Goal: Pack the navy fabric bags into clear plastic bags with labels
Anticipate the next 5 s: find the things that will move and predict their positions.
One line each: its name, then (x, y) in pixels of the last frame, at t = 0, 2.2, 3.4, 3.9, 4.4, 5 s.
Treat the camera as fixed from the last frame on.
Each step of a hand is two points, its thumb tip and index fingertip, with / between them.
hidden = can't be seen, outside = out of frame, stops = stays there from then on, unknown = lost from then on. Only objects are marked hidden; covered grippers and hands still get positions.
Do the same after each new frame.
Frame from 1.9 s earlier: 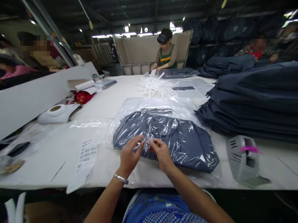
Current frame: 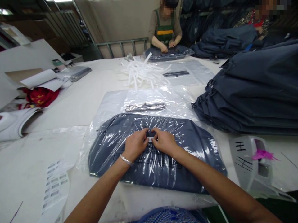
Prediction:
navy bag wrapped in clear plastic: (155, 152) (66, 104) (70, 102) stops
navy fabric bag with handles: (265, 65) (265, 65) outside outside outside (166, 192)
left hand: (147, 139)/(149, 131) (61, 135)/(60, 131) outside outside unknown

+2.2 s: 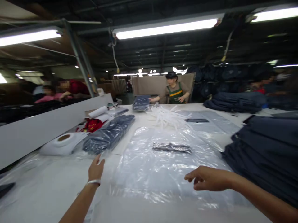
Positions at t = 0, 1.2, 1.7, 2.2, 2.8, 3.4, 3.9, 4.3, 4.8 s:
navy fabric bag with handles: (275, 129) outside outside outside outside outside outside stops
black and white hang tags: hidden hidden hidden hidden (166, 170) (166, 170) (166, 170) (166, 170) (160, 165)
left hand: (101, 158)/(101, 155) outside outside (295, 188)/outside outside outside outside (168, 181)/(159, 158) (165, 167)/(159, 158)

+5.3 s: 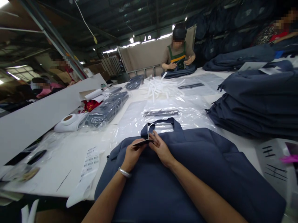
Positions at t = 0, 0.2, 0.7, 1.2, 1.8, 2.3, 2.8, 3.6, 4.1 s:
black and white hang tags: (143, 142) (143, 144) (142, 146) (145, 142) (145, 139) (144, 142) (142, 158) (144, 162) (153, 160)
left hand: (146, 144)/(147, 142) (144, 145)/(146, 143) (141, 147)/(135, 138) (143, 146)/(140, 131) (142, 144)/(141, 139) (145, 146)/(144, 141) (141, 156)/(135, 143) (164, 129)/(163, 125) (159, 177)/(164, 167)
right hand: (150, 143)/(152, 130) (150, 145)/(150, 132) (153, 143)/(147, 141) (153, 140)/(147, 133) (155, 135)/(155, 135) (152, 143)/(148, 138) (150, 149)/(145, 145) (147, 165)/(145, 165) (157, 182)/(153, 168)

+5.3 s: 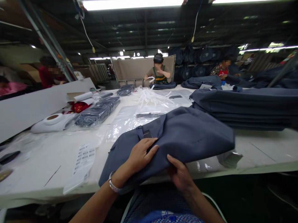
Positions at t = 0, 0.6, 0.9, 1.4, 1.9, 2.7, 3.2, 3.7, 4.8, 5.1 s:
navy fabric bag with handles: (165, 142) (152, 121) (156, 153) (157, 161) stops
clear plastic bag: (142, 116) (142, 116) (142, 116) (142, 116) (142, 116) (142, 116) (142, 116) (149, 115) stops
left hand: (157, 147)/(159, 139) (153, 136)/(159, 129) (150, 170)/(158, 170) (151, 161)/(155, 153) (150, 162)/(154, 153) (148, 148)/(152, 145) (149, 131)/(147, 130) (148, 121)/(148, 124) (148, 117)/(147, 121) (149, 120)/(149, 119)
right hand: (169, 154)/(167, 144) (148, 137)/(141, 130) (147, 174)/(135, 160) (154, 136)/(152, 137) (156, 131)/(153, 123) (143, 134)/(140, 136) (140, 143)/(138, 143) (151, 124)/(148, 122) (151, 122)/(149, 118) (153, 118)/(152, 119)

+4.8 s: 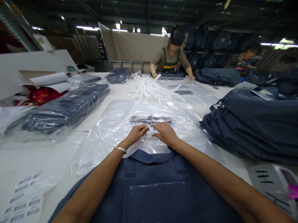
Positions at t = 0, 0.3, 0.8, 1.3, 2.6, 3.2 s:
left hand: (148, 128)/(147, 133) (150, 133)/(150, 128) (147, 129)/(146, 135) (129, 113)/(132, 113) (164, 170)/(166, 163) (161, 161)/(163, 147)
right hand: (153, 135)/(151, 128) (156, 130)/(156, 130) (150, 144)/(144, 136) (150, 149)/(149, 148) (183, 147)/(174, 141) (173, 137)/(171, 137)

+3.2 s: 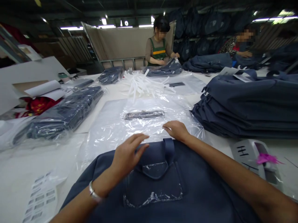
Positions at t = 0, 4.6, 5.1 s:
navy fabric bag with handles: (156, 186) (156, 174) (154, 176)
clear plastic bag: (144, 124) (154, 169) (155, 176)
right hand: (164, 127)/(162, 128) (254, 208)/(245, 192) unknown

